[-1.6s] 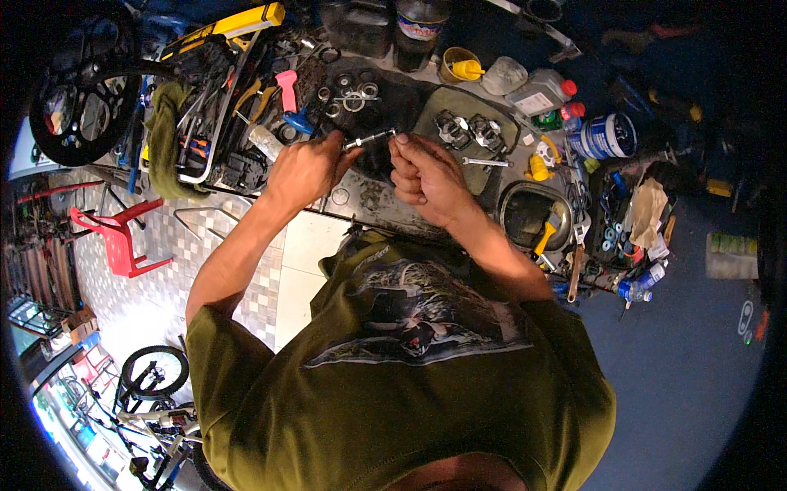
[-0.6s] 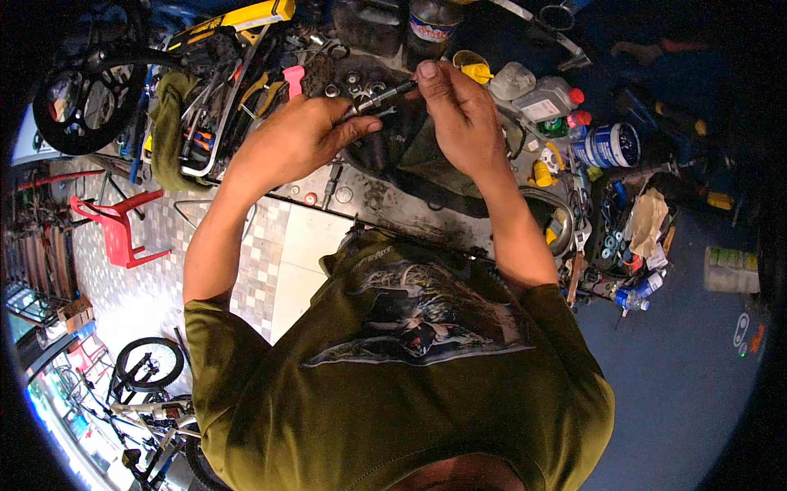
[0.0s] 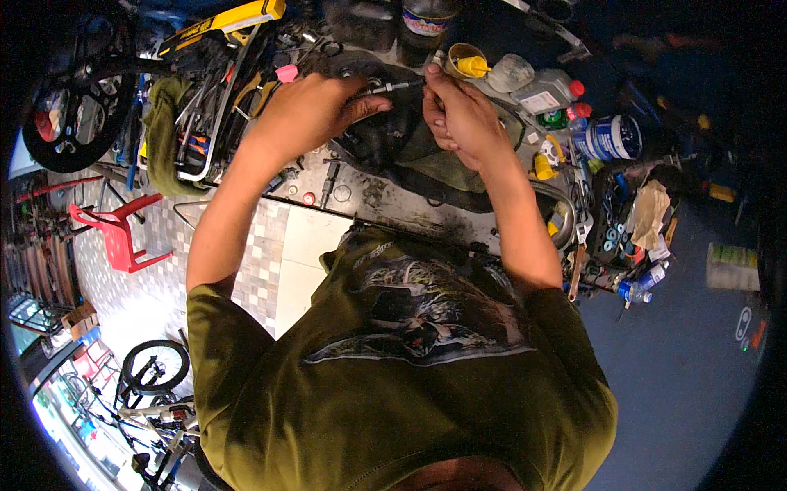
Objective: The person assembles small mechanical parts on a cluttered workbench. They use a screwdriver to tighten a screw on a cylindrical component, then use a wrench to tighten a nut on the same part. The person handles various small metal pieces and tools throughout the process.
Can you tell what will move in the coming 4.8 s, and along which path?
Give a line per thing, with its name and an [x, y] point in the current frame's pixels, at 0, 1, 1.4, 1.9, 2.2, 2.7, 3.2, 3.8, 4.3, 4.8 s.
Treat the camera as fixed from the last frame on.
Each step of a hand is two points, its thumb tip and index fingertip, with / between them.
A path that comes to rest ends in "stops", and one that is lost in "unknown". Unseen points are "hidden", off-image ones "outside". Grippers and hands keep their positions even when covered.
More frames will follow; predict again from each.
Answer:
black and silver metal spindle: [391, 87] [374, 78] [383, 97] [390, 102] [392, 105] [391, 105] [394, 109] stops
left hand: [382, 109]/[356, 98] [361, 98]/[335, 89] [368, 112]/[347, 95] [376, 115]/[347, 104] [379, 118]/[350, 105] [378, 119]/[348, 107] [382, 120]/[349, 110] [381, 120]/[350, 108] [384, 118]/[353, 104] [386, 119]/[359, 104]
right hand: [431, 63]/[429, 102] [396, 81]/[397, 78] [424, 78]/[427, 93] [424, 98]/[429, 97] [426, 105]/[429, 97] [431, 110]/[435, 100] [428, 111]/[433, 100] [428, 106]/[434, 104] [432, 106]/[434, 101] [433, 110]/[439, 103]

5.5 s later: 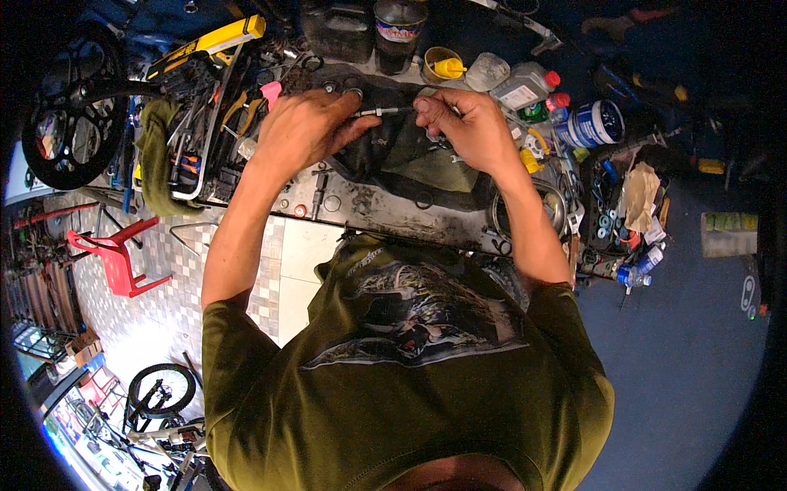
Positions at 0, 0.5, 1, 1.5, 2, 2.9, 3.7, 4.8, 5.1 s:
right hand: [414, 107]/[418, 111] [421, 108]/[430, 105] [419, 105]/[425, 107] [420, 104]/[425, 104] [423, 112]/[426, 110] [426, 109]/[434, 107] [428, 111]/[429, 113] stops

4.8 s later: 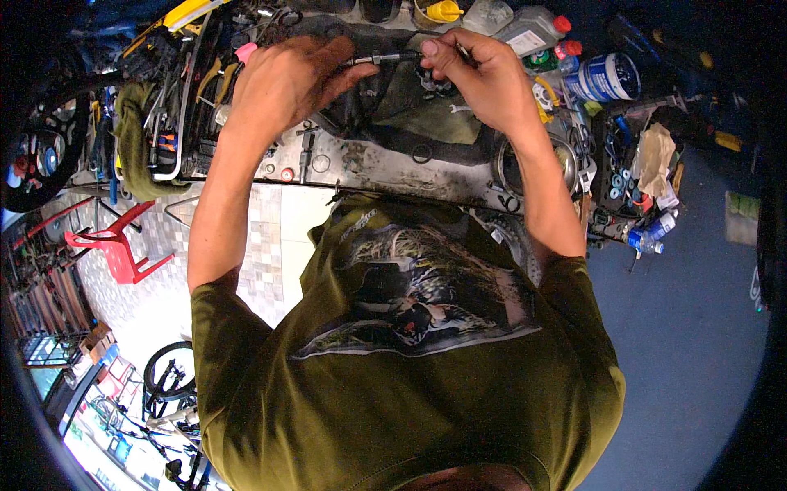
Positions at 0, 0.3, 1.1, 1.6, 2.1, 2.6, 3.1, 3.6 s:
right hand: [423, 52]/[427, 57] [424, 51]/[425, 56] [424, 57]/[431, 55] [429, 55]/[433, 61] [429, 60]/[432, 56] [424, 51]/[428, 51] [427, 65]/[427, 45] [430, 61]/[431, 38]

